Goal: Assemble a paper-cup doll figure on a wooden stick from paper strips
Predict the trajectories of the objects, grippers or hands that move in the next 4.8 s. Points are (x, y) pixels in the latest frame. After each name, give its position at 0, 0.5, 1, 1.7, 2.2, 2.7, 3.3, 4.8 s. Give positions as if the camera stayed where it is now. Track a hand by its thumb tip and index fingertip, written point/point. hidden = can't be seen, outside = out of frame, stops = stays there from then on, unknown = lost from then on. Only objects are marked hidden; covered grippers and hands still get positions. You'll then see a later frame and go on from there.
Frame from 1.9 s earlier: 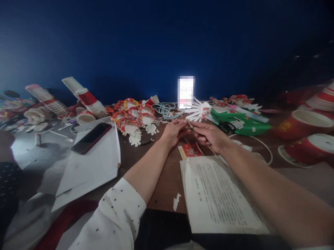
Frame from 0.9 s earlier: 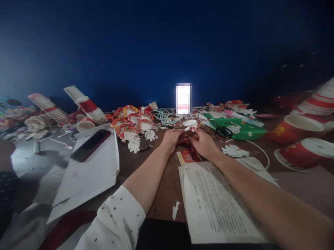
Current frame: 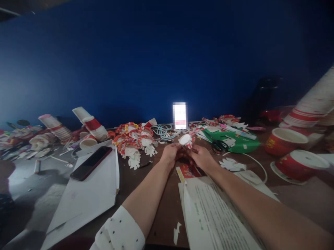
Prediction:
thin wooden stick: (196, 167) (196, 167) (197, 168) (199, 165) (203, 166) (205, 166) (205, 167) (197, 169)
left hand: (182, 145)/(182, 145) (181, 145)/(181, 146) (182, 146)/(181, 146) (181, 141)/(180, 145) (183, 138)/(182, 145) (184, 145)/(184, 146) (182, 145)/(183, 145) unknown
right hand: (185, 150)/(186, 152) (185, 150)/(186, 153) (183, 150)/(186, 154) (186, 151)/(188, 150) (188, 151)/(188, 148) (190, 147)/(188, 143) (189, 150)/(185, 144) (186, 153)/(182, 152)

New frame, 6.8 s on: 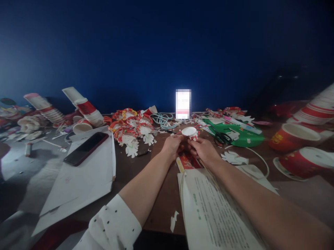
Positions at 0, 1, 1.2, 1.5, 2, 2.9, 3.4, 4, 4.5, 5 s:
red and white paper cup cut into strips: (190, 132) (193, 131) (194, 132) (195, 132) (192, 131) (197, 132) (201, 132) (202, 134) (198, 136) (196, 134)
thin wooden stick: (200, 161) (203, 160) (203, 160) (203, 159) (199, 159) (201, 157) (199, 155) (201, 155) (199, 156) (198, 158)
left hand: (186, 134)/(185, 137) (185, 134)/(186, 137) (185, 134)/(186, 137) (186, 133)/(186, 137) (187, 134)/(185, 136) (192, 132)/(188, 139) (197, 131)/(193, 138) (196, 131)/(193, 140) (192, 135)/(189, 142) (194, 133)/(190, 140)
right hand: (185, 139)/(191, 145) (187, 140)/(189, 141) (186, 140)/(190, 142) (186, 140)/(189, 142) (187, 141)/(186, 145) (189, 140)/(191, 144) (193, 139)/(195, 147) (192, 138)/(194, 147) (192, 140)/(193, 144) (191, 141)/(194, 146)

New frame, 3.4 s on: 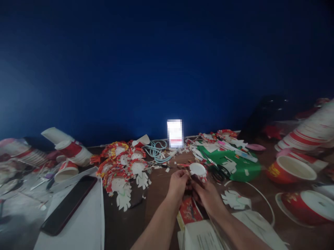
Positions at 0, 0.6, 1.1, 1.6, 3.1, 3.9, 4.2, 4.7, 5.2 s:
thin wooden stick: (199, 201) (201, 202) (198, 205) (198, 207) (204, 202) (207, 203) (207, 204) stops
right hand: (190, 180)/(194, 189) (189, 180)/(192, 189) (189, 183)/(191, 187) (188, 184)/(192, 188) (188, 180)/(188, 180) (190, 179)/(188, 176) (189, 179)/(189, 177) stops

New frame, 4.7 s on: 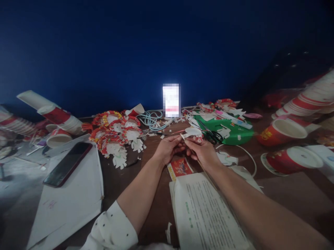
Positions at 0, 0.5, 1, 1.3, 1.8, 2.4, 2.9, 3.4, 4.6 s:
red and white paper cup cut into strips: (194, 133) (193, 133) (192, 133) (191, 134) (189, 134) (182, 138) (182, 138) (185, 135) (185, 136)
thin wooden stick: (198, 161) (198, 162) (198, 163) (197, 164) (197, 164) (189, 164) (191, 162) (199, 162) (190, 164)
right hand: (184, 141)/(184, 141) (184, 141)/(183, 141) (183, 141)/(186, 141) (182, 141)/(185, 142) (181, 142)/(185, 143) (184, 146)/(182, 148) (186, 146)/(183, 150) (184, 143)/(185, 146) (185, 146)/(183, 148)

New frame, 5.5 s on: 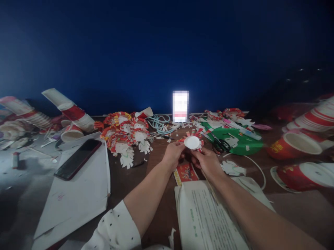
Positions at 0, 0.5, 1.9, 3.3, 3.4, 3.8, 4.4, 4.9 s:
red and white paper cup cut into strips: (193, 142) (193, 142) (189, 141) (185, 141) stops
right hand: (189, 149)/(193, 154) (191, 149)/(193, 154) (190, 150)/(189, 148) (189, 152)/(188, 146) (189, 152)/(188, 145) (189, 150)/(188, 148) (191, 150)/(190, 148) (188, 150)/(186, 147)

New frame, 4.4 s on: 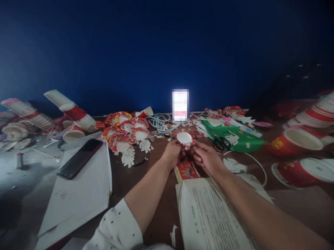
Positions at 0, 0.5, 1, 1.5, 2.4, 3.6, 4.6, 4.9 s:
red and white paper cup cut into strips: (185, 139) (185, 140) (185, 138) (191, 136) (200, 133) (199, 130) (206, 135) (205, 135)
thin wooden stick: (205, 168) (197, 168) (203, 169) (211, 169) (219, 169) (205, 167) stops
left hand: (188, 145)/(186, 142) (190, 143)/(186, 144) (189, 142)/(184, 143) (189, 140)/(188, 142) (190, 138)/(186, 138) (182, 134)/(178, 136) (188, 140)/(188, 140) (190, 140)/(187, 140)
right hand: (191, 148)/(190, 146) (188, 148)/(186, 146) (188, 148)/(186, 143) (197, 144)/(197, 143) (203, 144)/(208, 145) (190, 147)/(187, 145) (193, 144)/(190, 141) (191, 145)/(188, 140)

